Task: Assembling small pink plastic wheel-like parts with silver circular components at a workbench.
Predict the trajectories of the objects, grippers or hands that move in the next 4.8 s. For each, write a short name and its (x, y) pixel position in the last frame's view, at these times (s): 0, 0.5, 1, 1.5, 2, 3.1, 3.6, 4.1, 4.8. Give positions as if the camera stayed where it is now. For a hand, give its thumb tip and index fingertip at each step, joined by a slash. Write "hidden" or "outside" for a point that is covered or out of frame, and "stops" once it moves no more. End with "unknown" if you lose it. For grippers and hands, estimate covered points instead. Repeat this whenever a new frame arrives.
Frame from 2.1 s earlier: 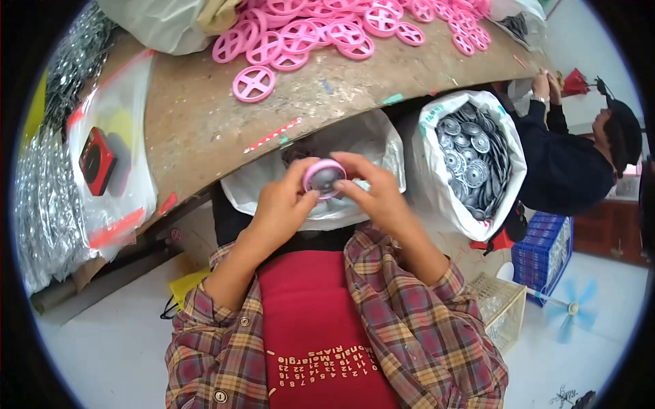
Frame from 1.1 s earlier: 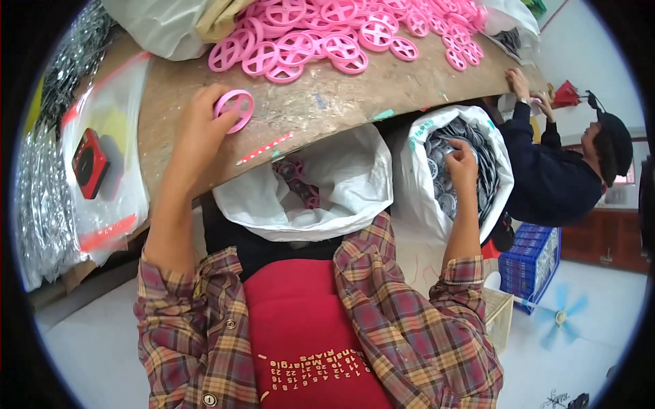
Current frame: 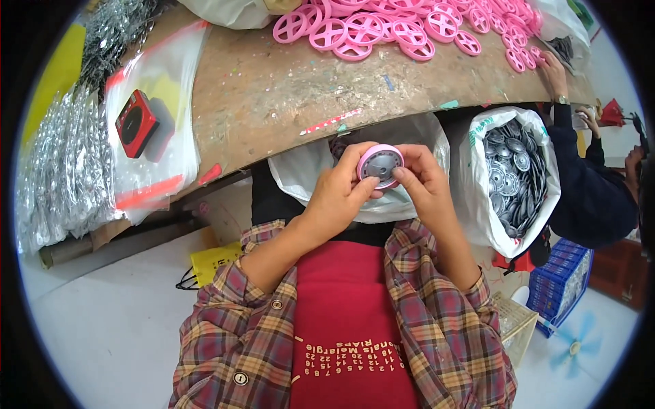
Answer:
pink plastic wheel: (327, 35) (329, 34) (336, 86) (345, 95) (383, 127) hidden hidden hidden hidden
silver round disc: hidden hidden hidden (474, 140) (386, 131) hidden hidden hidden hidden
pink plastic wheel: (363, 29) (363, 29) (363, 29) (363, 29) (363, 29) (360, 30) (355, 86) (381, 140) (382, 166)
silver round disc: hidden hidden hidden hidden hidden hidden (500, 143) (382, 142) (385, 170)
left hand: (376, 181)/(376, 148) (341, 63)/(337, 53) (329, 54)/(341, 32) (334, 81)/(333, 70) (370, 123)/(376, 111) (354, 66)/(354, 56) (345, 98)/(337, 85) (371, 134)/(377, 120) (378, 172)/(376, 136)
right hand: (395, 172)/(392, 152) (496, 182)/(507, 165) (507, 179)/(510, 177) (489, 149)/(490, 140) (406, 131)/(407, 110) (491, 194)/(495, 176) (509, 150)/(512, 144) (407, 137)/(403, 124) (415, 172)/(414, 154)

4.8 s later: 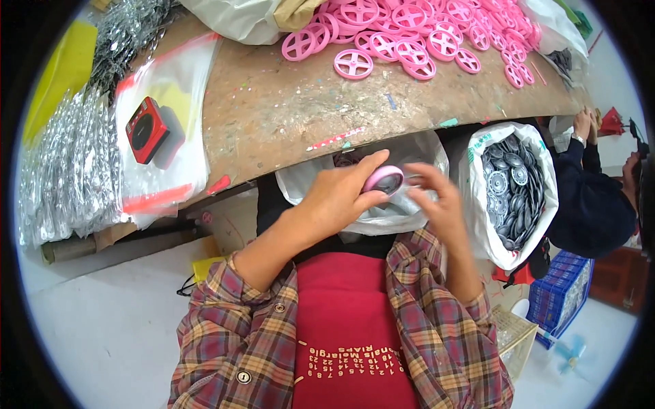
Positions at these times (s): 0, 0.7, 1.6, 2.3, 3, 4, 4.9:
pink plastic wheel: (353, 64) (348, 82) (389, 173) hidden hidden hidden hidden
pink plastic wheel: (299, 45) (299, 45) (299, 45) (299, 45) (337, 100) (391, 185) hidden
left hand: (380, 187)/(379, 152) (346, 97)/(341, 92) (381, 166)/(388, 151) (343, 110)/(335, 94) (336, 90)/(326, 88) (385, 190)/(393, 166) (369, 134)/(365, 118)
right hand: (416, 187)/(415, 169) (490, 201)/(495, 194) (405, 169)/(403, 157) (499, 193)/(505, 183) (514, 186)/(515, 181) (404, 187)/(406, 174) (487, 181)/(494, 172)

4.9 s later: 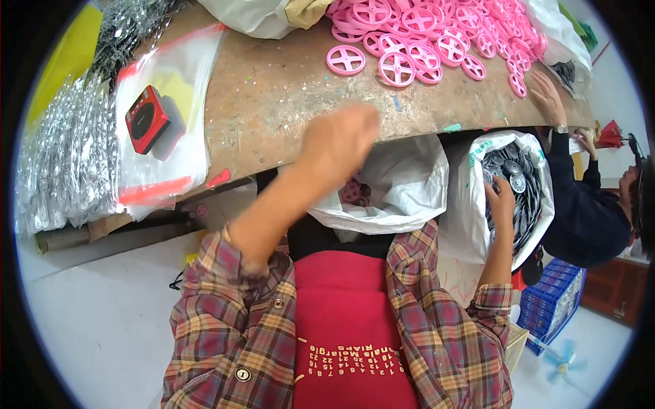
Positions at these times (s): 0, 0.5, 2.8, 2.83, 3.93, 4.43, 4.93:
pink plastic wheel: (346, 60) (335, 71) hidden hidden hidden hidden hidden
pink plastic wheel: (397, 69) (397, 69) (387, 71) (386, 74) (391, 177) (389, 183) (385, 187)
left hand: (373, 135)/(369, 119) (322, 65)/(317, 59) (381, 86)/(382, 77) (380, 90)/(381, 81) (382, 171)/(389, 163) (387, 180)/(391, 165) (377, 198)/(379, 175)
right hand: (485, 186)/(492, 178) (483, 176)/(485, 163) (502, 174)/(504, 157) (507, 174)/(510, 157) (515, 171)/(517, 171) (408, 180)/(406, 170) (391, 199)/(393, 173)

